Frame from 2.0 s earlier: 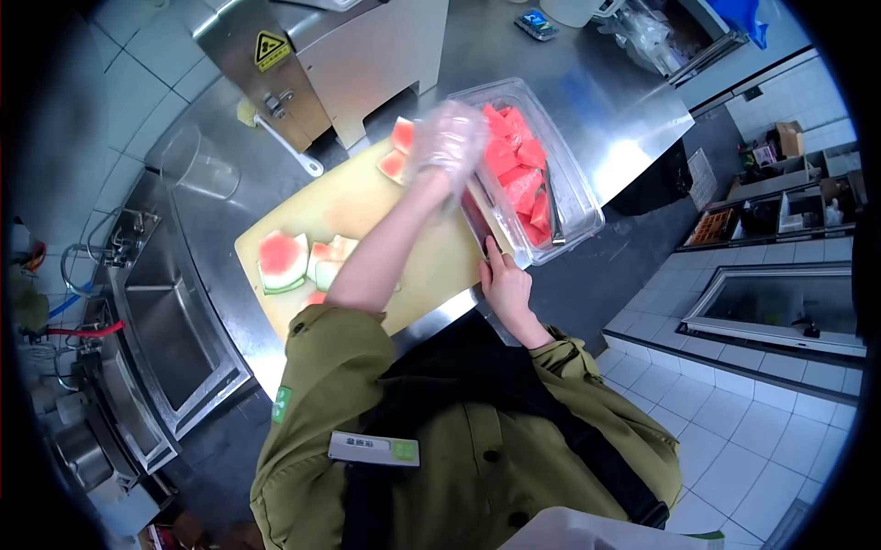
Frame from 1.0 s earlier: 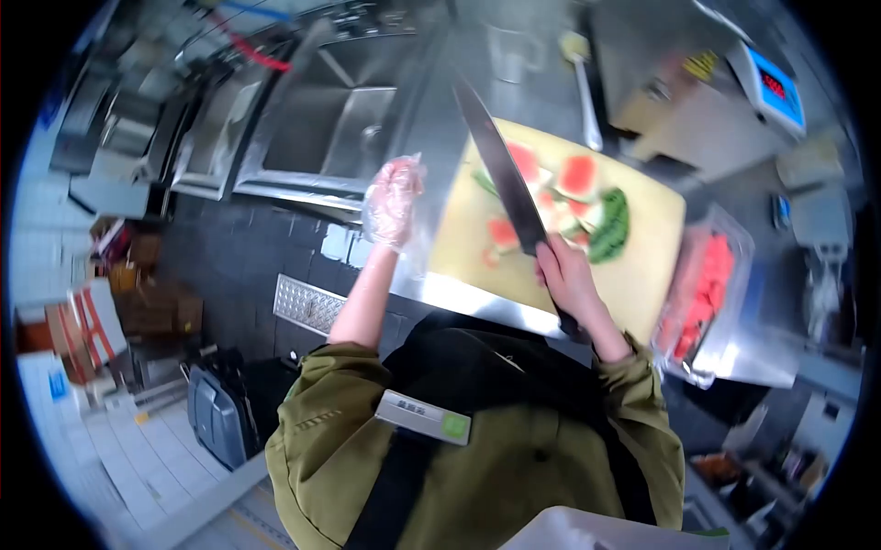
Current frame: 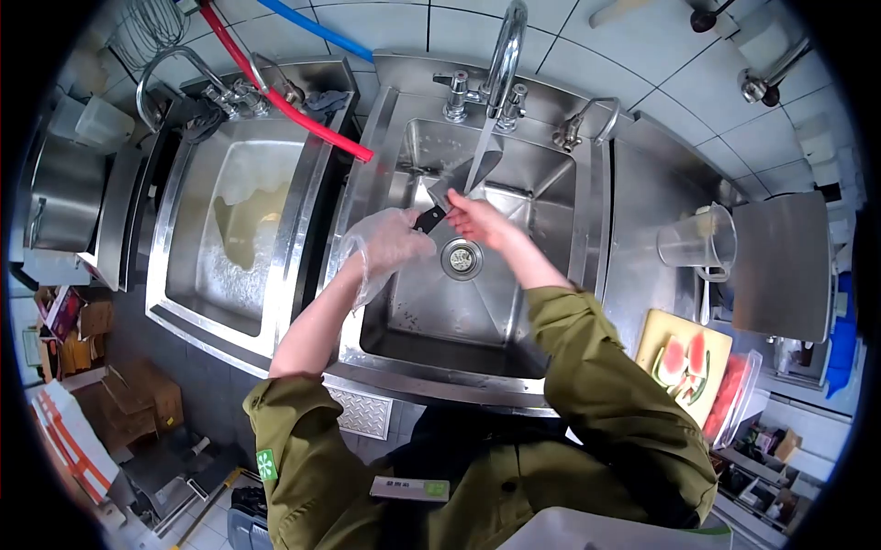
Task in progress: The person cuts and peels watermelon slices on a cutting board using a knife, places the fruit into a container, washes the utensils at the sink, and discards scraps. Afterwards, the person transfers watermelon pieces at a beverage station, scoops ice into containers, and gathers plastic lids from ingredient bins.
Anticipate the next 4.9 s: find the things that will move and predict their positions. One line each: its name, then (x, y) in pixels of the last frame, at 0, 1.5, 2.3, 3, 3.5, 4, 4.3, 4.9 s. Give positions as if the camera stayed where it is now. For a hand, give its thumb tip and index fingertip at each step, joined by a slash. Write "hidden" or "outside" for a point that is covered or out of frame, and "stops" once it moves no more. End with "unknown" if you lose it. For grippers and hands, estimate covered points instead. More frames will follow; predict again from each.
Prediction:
black-handled kitchen knife: (458, 183) outside outside hidden hidden hidden hidden hidden
pale yellow cutting board: (681, 366) (681, 366) (681, 366) (643, 358) (652, 372) (664, 387) (665, 410) (673, 449)
pile of watermelon rinds: (683, 367) (683, 367) (683, 367) (683, 367) (673, 372) (683, 403) (682, 437) (693, 484)
left hand: (427, 250)/(429, 239) (477, 156)/(482, 147) (470, 171)/(478, 170) (618, 386)/(617, 380) (633, 372)/(625, 372) (620, 452)/(618, 442) (619, 528)/(614, 516) outside

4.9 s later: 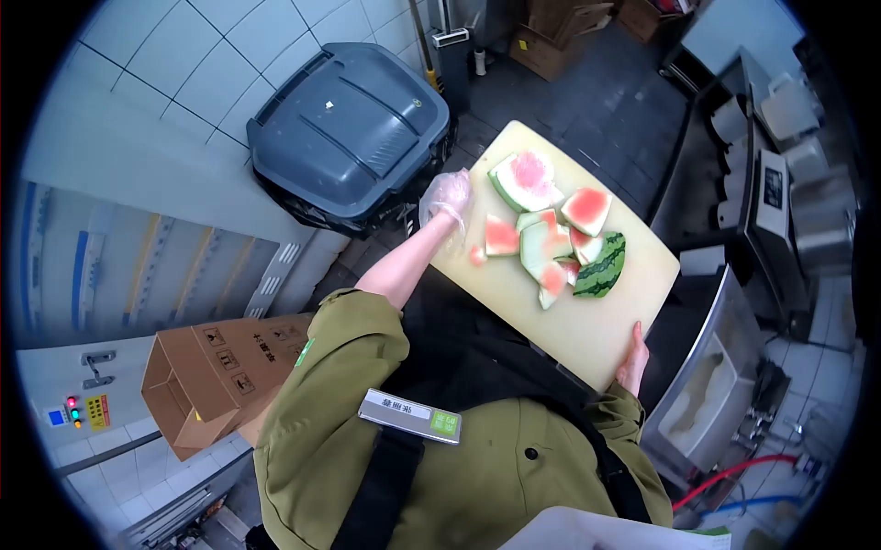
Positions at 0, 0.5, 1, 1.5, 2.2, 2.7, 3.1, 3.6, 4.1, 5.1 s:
pale yellow cutting board: (553, 254) (563, 240) (464, 117) (481, 113) outside outside outside (664, 534) outside (687, 535)
gray trash bin lid: (347, 131) (338, 159) (342, 128) (330, 115) (474, 281) stops
left hand: (463, 168)/(461, 185) (440, 187)/(439, 197) (460, 131)/(467, 100) (427, 116)/(439, 97) (554, 361)/(551, 366) unknown
right hand: (640, 324)/(626, 320) (641, 313)/(633, 303) (517, 95)/(504, 104) (584, 71)/(566, 84) outside outside outside outside (695, 549)/outside outside

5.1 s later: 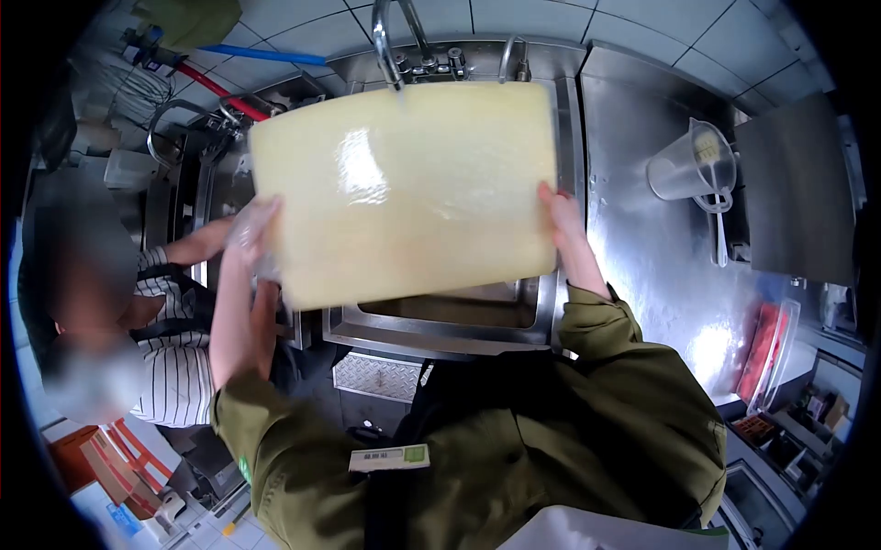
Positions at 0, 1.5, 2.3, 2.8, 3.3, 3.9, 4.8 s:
pale yellow cutting board: (406, 190) (661, 34) (743, 40) (734, 65) stops
gray trash bin lid: (303, 516) (303, 516) (303, 516) (303, 516) (303, 516) (303, 516) (301, 544)
chrome faucet handle: (456, 60) (456, 60) (456, 60) (456, 60) (450, 66) (262, 416) hidden
right hand: (541, 184)/(540, 188) (592, 140)/(655, 118) (701, 39)/(745, 41) (507, 118)/(497, 106) (481, 76)/(476, 65) (300, 463)/(299, 464) (303, 512)/(295, 514)

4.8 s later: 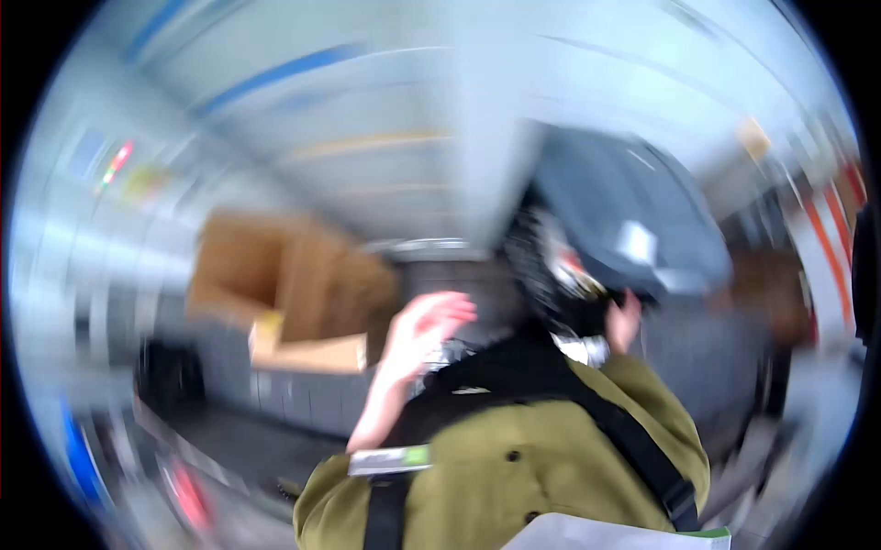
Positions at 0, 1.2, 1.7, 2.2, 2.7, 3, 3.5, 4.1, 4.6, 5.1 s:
clear tub of watermelon chunks: (186, 492) (196, 506) outside (531, 463) (713, 374) (775, 386) (815, 378) (834, 335) (832, 241) (810, 166)
metal tongs: hidden (171, 495) outside outside (794, 427) (805, 413) (827, 386) (839, 353) (845, 250) (824, 155)
left hand: (456, 325)/(460, 297) (195, 510)/(198, 516) (273, 537)/(284, 549) (487, 460)/(499, 458) (711, 389)/(718, 382) (777, 378)/(783, 375) (818, 375)/(821, 371) (835, 335)/(837, 331) (833, 249)/(834, 246) (815, 172)/(816, 168)
right hand: (616, 301)/(631, 290) (170, 494)/(169, 487) outside outside (775, 421)/(777, 412) (800, 422)/(801, 419) (827, 394)/(826, 394) (842, 357)/(841, 356) (847, 258)/(845, 256) (826, 163)/(824, 160)

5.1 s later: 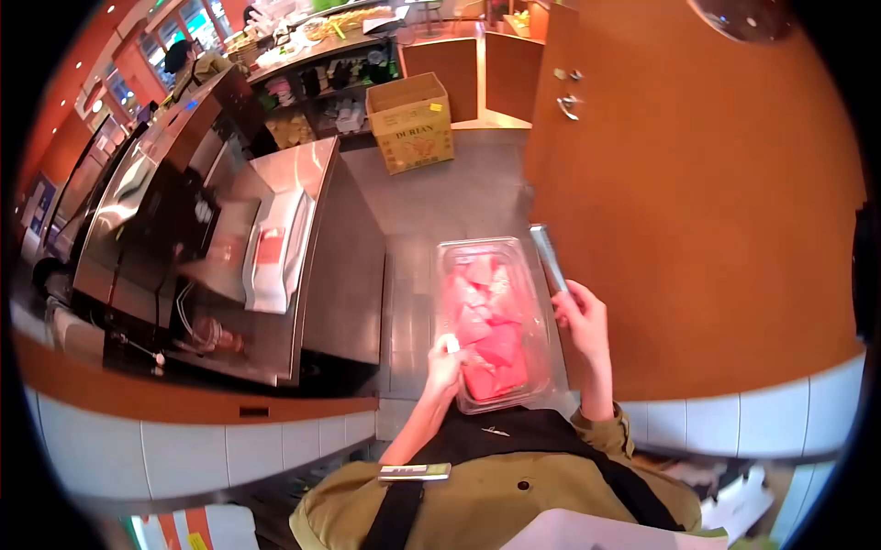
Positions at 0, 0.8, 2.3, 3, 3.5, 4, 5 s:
clear tub of watermelon chunks: (493, 323) (349, 97) (146, 169) (108, 193) (91, 215) (78, 231) (63, 253)
metal tongs: (551, 264) (345, 69) (151, 161) (109, 183) (91, 208) (77, 223) (63, 255)
left hand: (466, 356)/(457, 348) (351, 112)/(343, 112) (147, 174)/(144, 176) (107, 199)/(106, 200) (91, 219)/(90, 220) (79, 234)/(78, 235) (65, 250)/(64, 250)
right hand: (560, 298)/(561, 284) (355, 68)/(353, 68) (155, 156)/(150, 158) (111, 180)/(111, 180) (93, 204)/(94, 205) (78, 220)/(79, 221) (64, 253)/(63, 254)

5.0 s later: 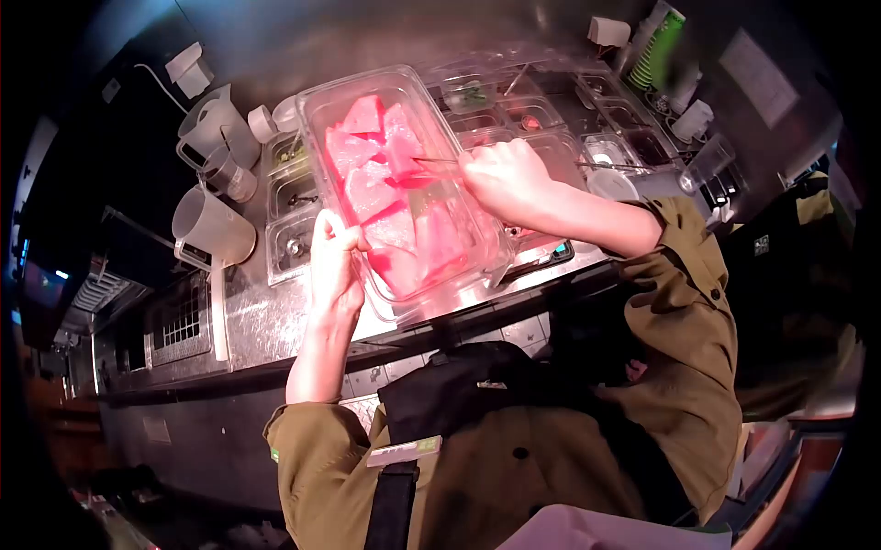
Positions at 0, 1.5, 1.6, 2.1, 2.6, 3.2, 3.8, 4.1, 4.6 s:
clear tub of watermelon chunks: (399, 190) (391, 155) (398, 155) (404, 141) (402, 135) (402, 137) (373, 148) stops
metal tongs: (440, 165) (487, 86) (549, 107) (464, 132) (417, 139) (567, 165) (565, 106) (517, 90) (389, 132)
red watermelon chunk: (403, 154) (441, 101) (500, 114) (517, 200) hidden hidden hidden hidden hidden
red watermelon chunk: (372, 192) (373, 177) (378, 177) (386, 164) (405, 169) (541, 164) (515, 212) stops
left hand: (365, 241)/(342, 233) (346, 188)/(324, 180) (350, 184)/(328, 175) (363, 174)/(340, 166) (363, 164)/(338, 158) (357, 160)/(342, 153) (320, 166)/(316, 152) (308, 181)/(300, 170) (330, 199)/(311, 184)
right hand: (471, 182)/(480, 171) (534, 100)/(542, 87) (605, 121)/(605, 119) (499, 134)/(523, 127) (452, 139)/(460, 139) (596, 185)/(608, 178) (612, 122)/(628, 105) (568, 95)/(573, 80) (419, 142)/(441, 123)

